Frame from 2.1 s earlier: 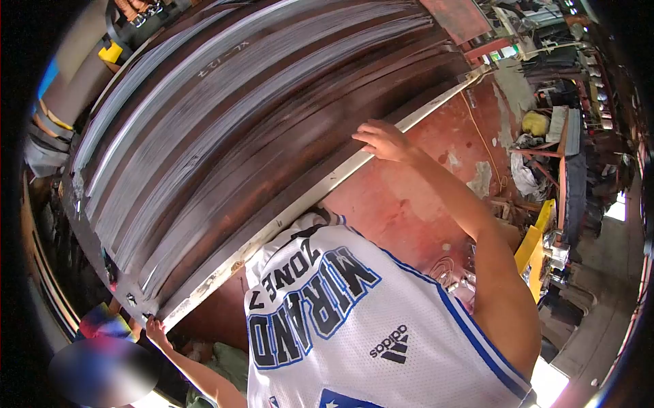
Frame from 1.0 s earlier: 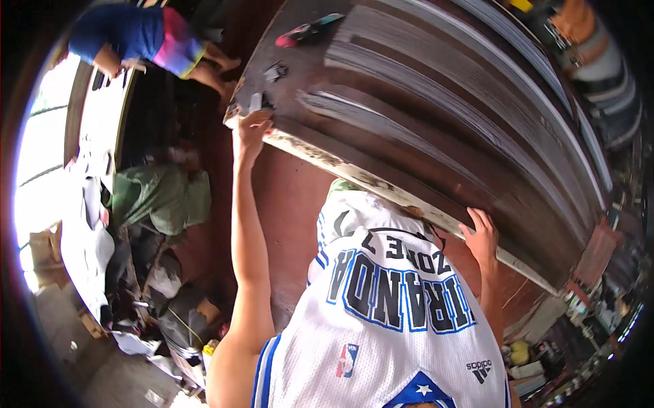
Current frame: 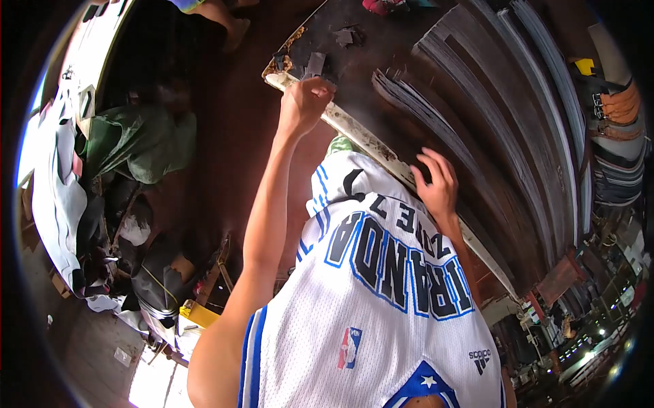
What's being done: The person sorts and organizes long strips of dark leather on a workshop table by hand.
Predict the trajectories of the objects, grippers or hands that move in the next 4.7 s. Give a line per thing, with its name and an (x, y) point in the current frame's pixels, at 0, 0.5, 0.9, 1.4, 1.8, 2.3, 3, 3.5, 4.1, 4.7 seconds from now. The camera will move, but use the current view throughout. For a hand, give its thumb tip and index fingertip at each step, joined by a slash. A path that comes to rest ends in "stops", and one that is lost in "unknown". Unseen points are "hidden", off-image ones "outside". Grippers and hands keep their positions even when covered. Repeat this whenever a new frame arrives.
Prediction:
long dark leather strip: (414, 163) (431, 173) (433, 176) (435, 178) (436, 176) (437, 177) (430, 184) (430, 175) stops
left hand: (329, 94)/(330, 89) (337, 86)/(339, 81) (339, 88)/(341, 82) (339, 87)/(342, 81) (341, 87)/(343, 81) (345, 88)/(350, 77) (361, 114)/(380, 107) (407, 99)/(415, 90) (447, 86)/(456, 74) (436, 84)/(439, 79)
right hand: (417, 168)/(422, 157) (373, 122)/(377, 112) (375, 123)/(378, 114) (375, 124)/(379, 114) (375, 123)/(378, 113) (378, 123)/(383, 116) (428, 162)/(434, 152) (455, 126)/(463, 116) (474, 127)/(482, 116) (466, 134)/(473, 120)

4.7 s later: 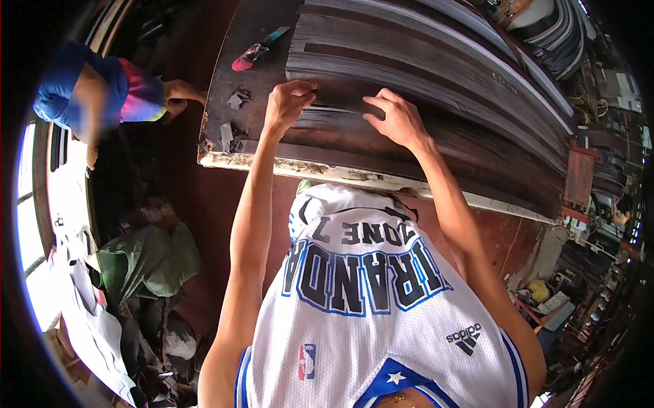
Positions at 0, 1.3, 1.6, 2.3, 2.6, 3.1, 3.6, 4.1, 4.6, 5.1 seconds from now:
long dark leather strip: (427, 115) (549, 131) (522, 147) (489, 165) (474, 169) (467, 170) (451, 167) (393, 148) (389, 143) (418, 137)
left hand: (313, 94)/(315, 88) (476, 94)/(475, 96) unknown

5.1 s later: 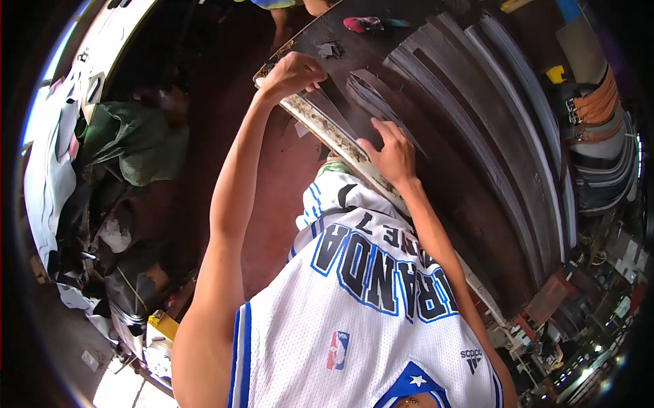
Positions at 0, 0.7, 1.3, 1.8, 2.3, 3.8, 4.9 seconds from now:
long dark leather strip: (423, 198) (435, 220) (443, 220) (451, 207) (452, 204) (465, 223) (437, 200)
left hand: (323, 76)/(319, 78) (328, 99)/(324, 97) (332, 101)/(328, 99) (370, 142)/(373, 140) (351, 130)/(356, 129) (364, 154)/(371, 154) (421, 159)/(428, 153)
right hand: (364, 141)/(374, 120) (374, 157)/(381, 143) (379, 159)/(387, 144) (438, 221)/(453, 205) (453, 241)/(459, 237) (446, 242)/(452, 233) (451, 198)/(458, 192)

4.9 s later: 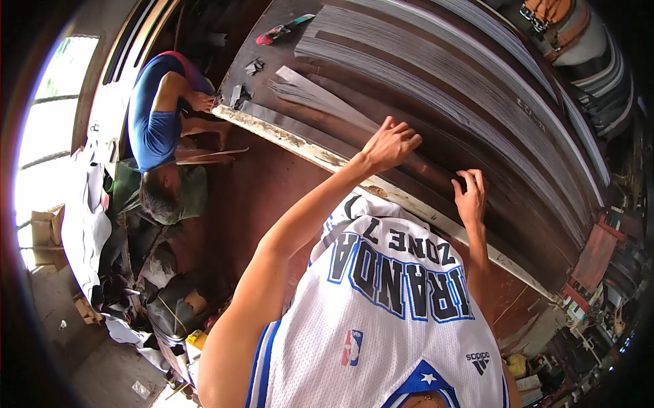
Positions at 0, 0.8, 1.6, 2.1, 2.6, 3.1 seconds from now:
long dark leather strip: (427, 167) (444, 146) (451, 141) (501, 195) (478, 201) (468, 189)
left hand: (409, 149)/(414, 140) (329, 97)/(331, 91) (337, 82)/(333, 79) (327, 84)/(322, 84) (315, 64)/(311, 64) outside
right hand: (455, 182)/(460, 173) (516, 203)/(515, 199) (522, 203)/(520, 198) (484, 157)/(488, 152) (398, 136)/(408, 118) (382, 116)/(390, 92)

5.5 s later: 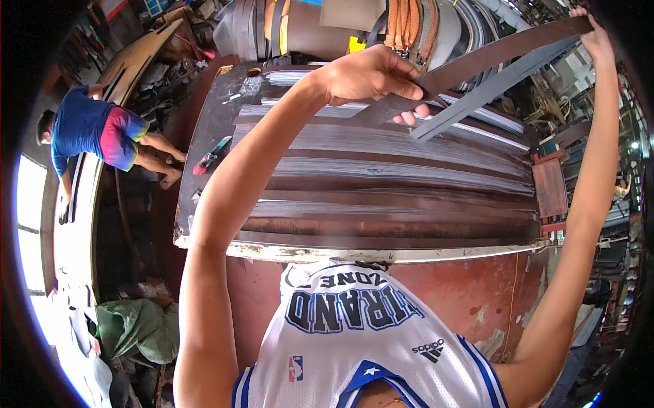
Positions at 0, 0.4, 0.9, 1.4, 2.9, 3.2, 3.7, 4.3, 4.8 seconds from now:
long dark leather strip: (567, 27) (579, 31) (594, 72) (472, 204) (350, 236) (342, 234) (333, 248) (339, 250) (340, 251)
left hand: (423, 94)/(426, 99) (419, 101)/(431, 105) (352, 149)/(369, 142) (219, 220)/(223, 218) (204, 228)/(204, 223) (227, 227)/(229, 218) (228, 218)/(232, 212) (235, 224)/(236, 216) (234, 225)/(235, 215)

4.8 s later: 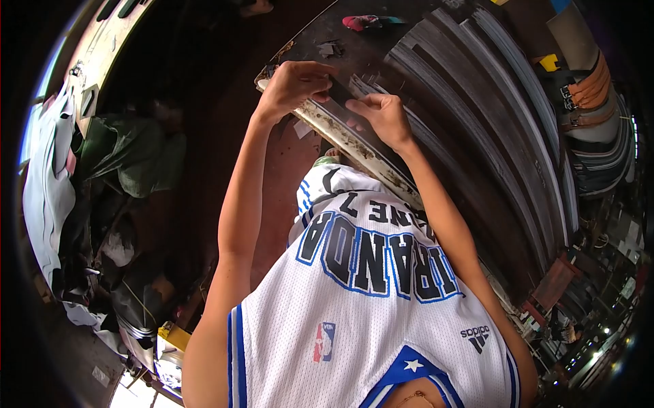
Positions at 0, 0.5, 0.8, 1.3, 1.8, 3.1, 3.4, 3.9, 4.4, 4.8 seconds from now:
long dark leather strip: (430, 191) (432, 192) (427, 191) (427, 192) (428, 194) (447, 186) (446, 181) (419, 178) (419, 189) (419, 189)
left hand: (329, 83)/(335, 74) (323, 82)/(328, 76) (317, 82)/(322, 76) (315, 85)/(318, 80) (318, 85)/(318, 79) (334, 97)/(338, 96) (326, 94)/(331, 94) (333, 78)/(335, 74) (369, 91)/(384, 81) (384, 83)/(398, 74)
right hand: (349, 104)/(350, 111) (348, 109)/(351, 105) (356, 131)/(362, 111) (357, 130)/(362, 116) (363, 133)/(368, 125) (397, 153)/(400, 147) (428, 185)/(431, 177) (413, 185)/(417, 178) (406, 118)/(413, 108) (399, 104)/(408, 94)

